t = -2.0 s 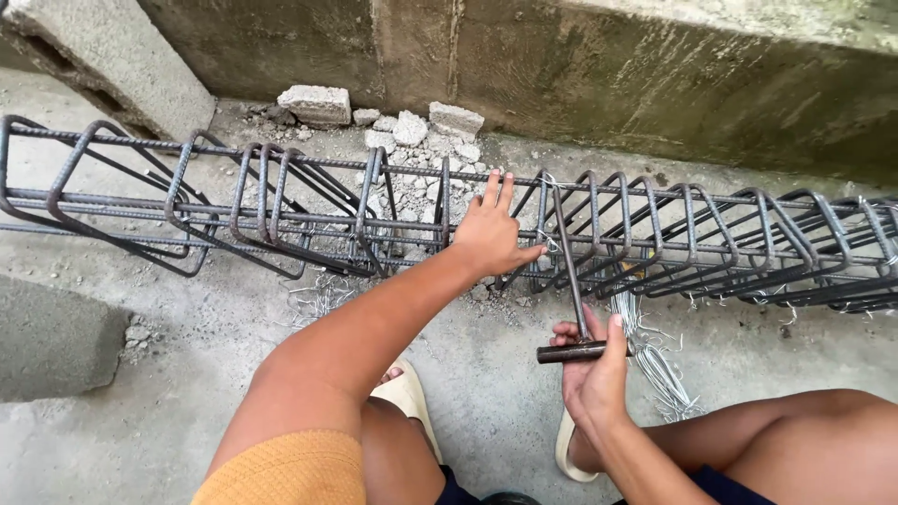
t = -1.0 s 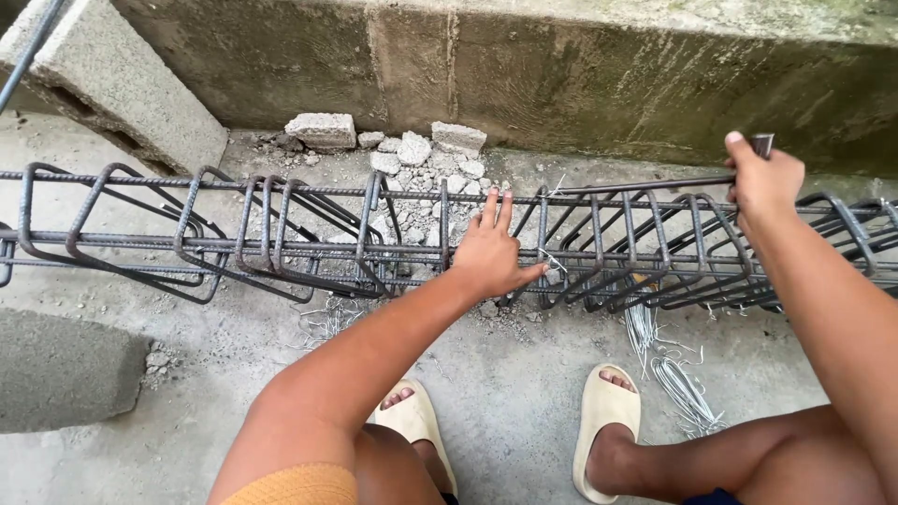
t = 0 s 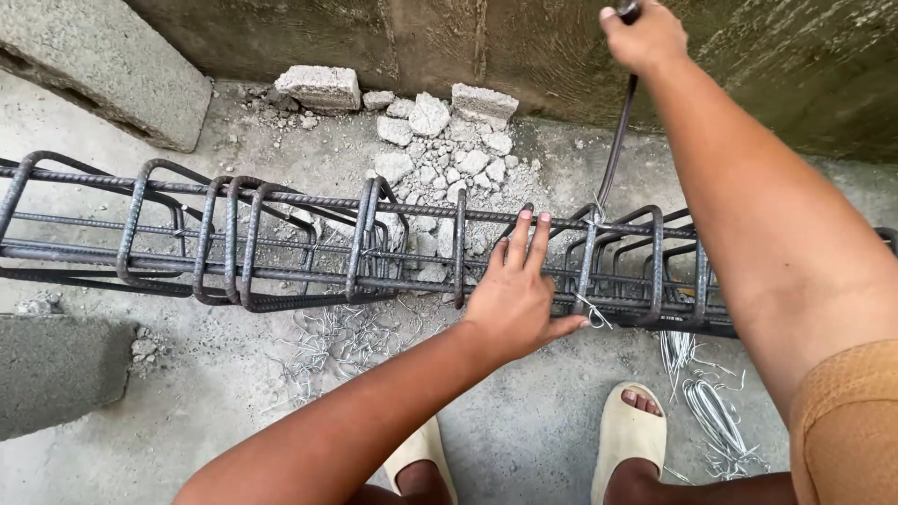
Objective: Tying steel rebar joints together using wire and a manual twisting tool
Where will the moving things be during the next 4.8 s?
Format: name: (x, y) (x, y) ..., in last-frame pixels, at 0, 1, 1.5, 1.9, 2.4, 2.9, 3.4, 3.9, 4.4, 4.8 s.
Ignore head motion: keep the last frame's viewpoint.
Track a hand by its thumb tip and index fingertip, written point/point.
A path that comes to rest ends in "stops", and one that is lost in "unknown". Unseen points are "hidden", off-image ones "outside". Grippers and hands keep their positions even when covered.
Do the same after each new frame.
T-handled metal twisting tool: (623, 109) (454, 240) (524, 322) (543, 363) (605, 365) (726, 296) (743, 167) (632, 163) (646, 177) (731, 188)
left hand: (587, 318)/(523, 302) (589, 332)/(552, 288) (563, 336)/(561, 262) (539, 410)/(562, 358) outside/(536, 495) (590, 387)/(564, 400) (525, 243)/(508, 218) (513, 238)/(505, 212) stops
right hand: (613, 13)/(625, 21) (391, 249)/(374, 224) (456, 396)/(444, 365) (504, 441)/(502, 416) (607, 455)/(610, 446) (805, 354)/(816, 339) (831, 157)/(846, 134) (652, 151)/(663, 144) (682, 160)/(682, 155) (823, 162)/(839, 162)

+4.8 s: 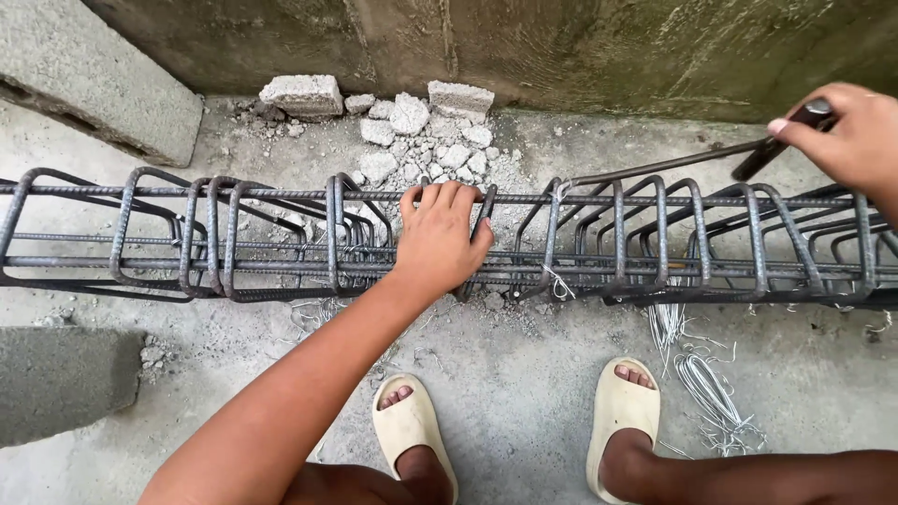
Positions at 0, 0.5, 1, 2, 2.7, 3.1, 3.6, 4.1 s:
T-handled metal twisting tool: (695, 159) (712, 188) (775, 195) (853, 340) (717, 456) (641, 286) (655, 240) (624, 235)
rectangular rebar stirrup: (480, 229) (536, 241) (547, 242) hidden (466, 283) stops
left hand: (483, 219)/(472, 197) (567, 232)/(557, 175) (564, 231)/(542, 193) (552, 264)/(524, 223) (742, 471)/(690, 476) (645, 257)/(657, 294) (531, 284)/(530, 281) (540, 291)/(551, 299)
right hand: (775, 126)/(791, 125) (813, 158)/(804, 170) (888, 160)/(879, 169) (847, 334)/(795, 311) outside/(885, 416) (696, 394)/(673, 378) (686, 346)/(687, 336) (648, 309)/(649, 313)

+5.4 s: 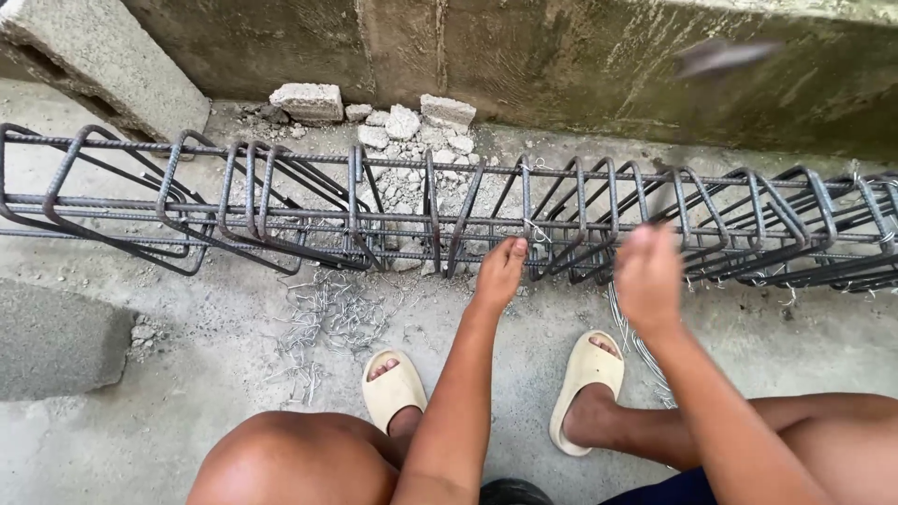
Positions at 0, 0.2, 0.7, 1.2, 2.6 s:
T-handled metal twisting tool: (685, 147) (584, 215) (695, 153) (717, 176) (652, 151)
right hand: (642, 232)/(624, 249) (602, 263)/(597, 273) (630, 228)/(609, 269) (632, 232)/(610, 266) (663, 216)/(660, 254)

